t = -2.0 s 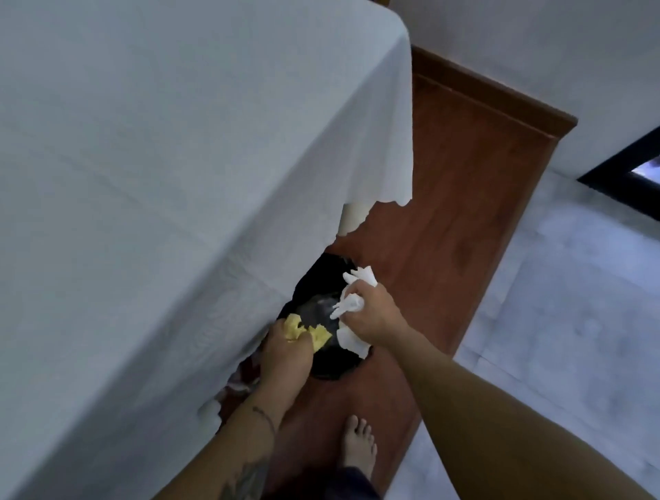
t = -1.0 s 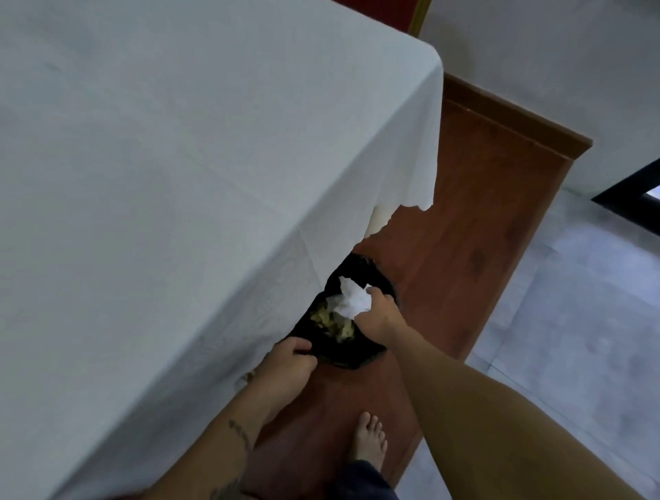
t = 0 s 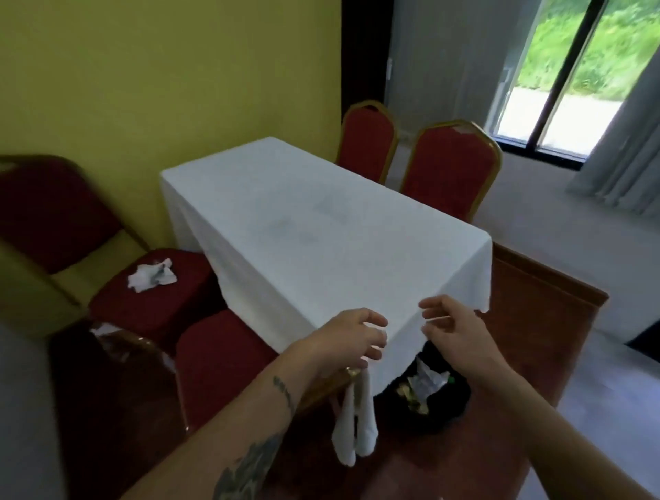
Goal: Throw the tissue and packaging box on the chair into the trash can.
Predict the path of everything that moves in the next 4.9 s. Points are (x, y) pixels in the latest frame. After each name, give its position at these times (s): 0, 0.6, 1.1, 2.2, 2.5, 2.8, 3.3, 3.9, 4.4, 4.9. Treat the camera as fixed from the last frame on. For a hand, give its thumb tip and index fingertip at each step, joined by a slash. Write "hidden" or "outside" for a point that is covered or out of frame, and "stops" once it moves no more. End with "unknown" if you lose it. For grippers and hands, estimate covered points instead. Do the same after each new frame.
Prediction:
white tissue with small black packaging box: (152, 275) (152, 275) (152, 275) (153, 279) (155, 275) (155, 260) (166, 226) (303, 262) (452, 339) (496, 381)
clear plastic spoon: hidden hidden hidden hidden (141, 260) (118, 258) (126, 222) (173, 250) (356, 261) (464, 346)
left hand: (382, 342)/(388, 332) (25, 340)/(43, 324) (28, 287)/(43, 282) (152, 261)/(155, 261) (137, 255)/(141, 255) (122, 240)/(126, 239) (139, 205)/(147, 199) (209, 218)/(226, 212) (360, 254)/(384, 244) (453, 325)/(470, 327)
right hand: (426, 328)/(419, 310) (177, 316)/(165, 304) (145, 289)/(142, 278) (146, 272)/(164, 271) (156, 271)/(152, 271) (149, 257)/(147, 257) (150, 220)/(153, 220) (289, 269)/(283, 258) (451, 359)/(446, 346) (519, 386)/(509, 382)

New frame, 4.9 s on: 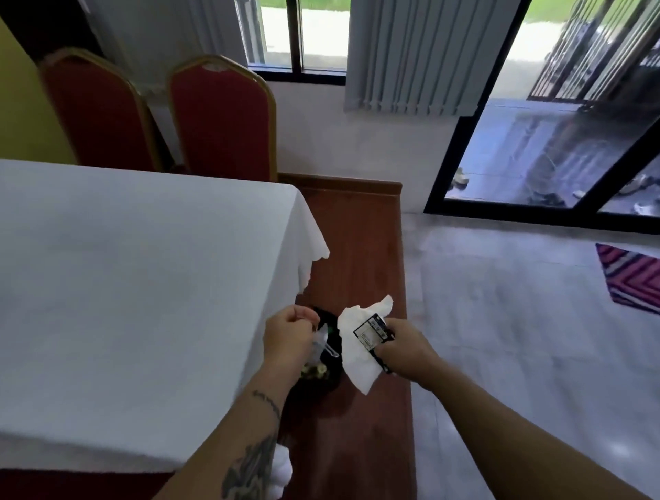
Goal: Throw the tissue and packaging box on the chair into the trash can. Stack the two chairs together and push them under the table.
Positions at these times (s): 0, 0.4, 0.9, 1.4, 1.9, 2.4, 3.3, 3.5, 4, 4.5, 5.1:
white tissue with small black packaging box: (366, 340) (337, 339) (318, 351) (318, 351) (318, 351) (318, 351) (318, 351) (318, 351) (318, 351) (318, 351) hidden
red padded chair with gold frame: (88, 487) (88, 487) (88, 487) (88, 487) (88, 487) outside outside outside outside outside outside
left hand: (303, 327)/(320, 320) (312, 333)/(317, 327) (303, 348)/(304, 341) (317, 325)/(323, 317) (251, 346)/(258, 326) outside unknown
right hand: (385, 348)/(376, 347) (350, 331)/(347, 333) (325, 339)/(331, 330) (347, 326)/(339, 316) (329, 354)/(307, 326) outside outside outside outside outside outside

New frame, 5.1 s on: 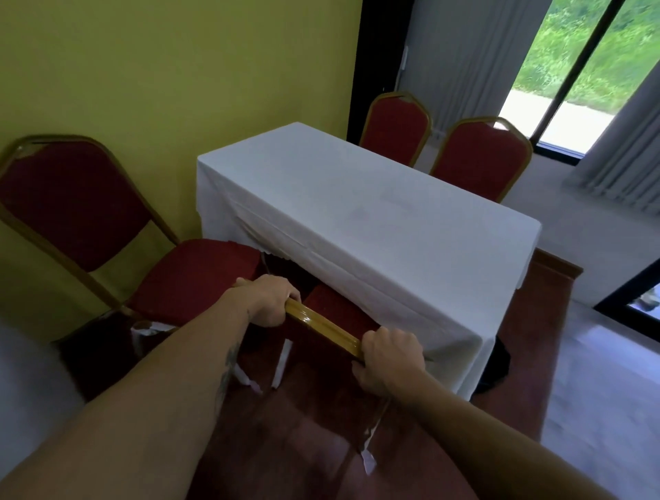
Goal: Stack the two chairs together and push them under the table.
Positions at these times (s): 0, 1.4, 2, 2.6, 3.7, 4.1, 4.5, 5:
red padded chair with gold frame: (328, 335) (335, 317) stops
red padded chair with gold frame: (160, 263) (160, 263) (160, 263) (63, 190) (99, 200) (103, 199) (118, 197) (150, 198)
left hand: (275, 314)/(301, 315) (175, 254)/(198, 248) outside/(25, 178) outside (33, 149)/(33, 151) (39, 152)/(38, 158) (61, 157)/(54, 165) (113, 171)/(111, 183)
right hand: (350, 356)/(371, 354) (264, 273)/(264, 257) (113, 209)/(116, 198) (39, 188)/(53, 167) outside/(50, 192) (4, 209)/(52, 179) (30, 211)/(72, 179) (114, 226)/(128, 191)

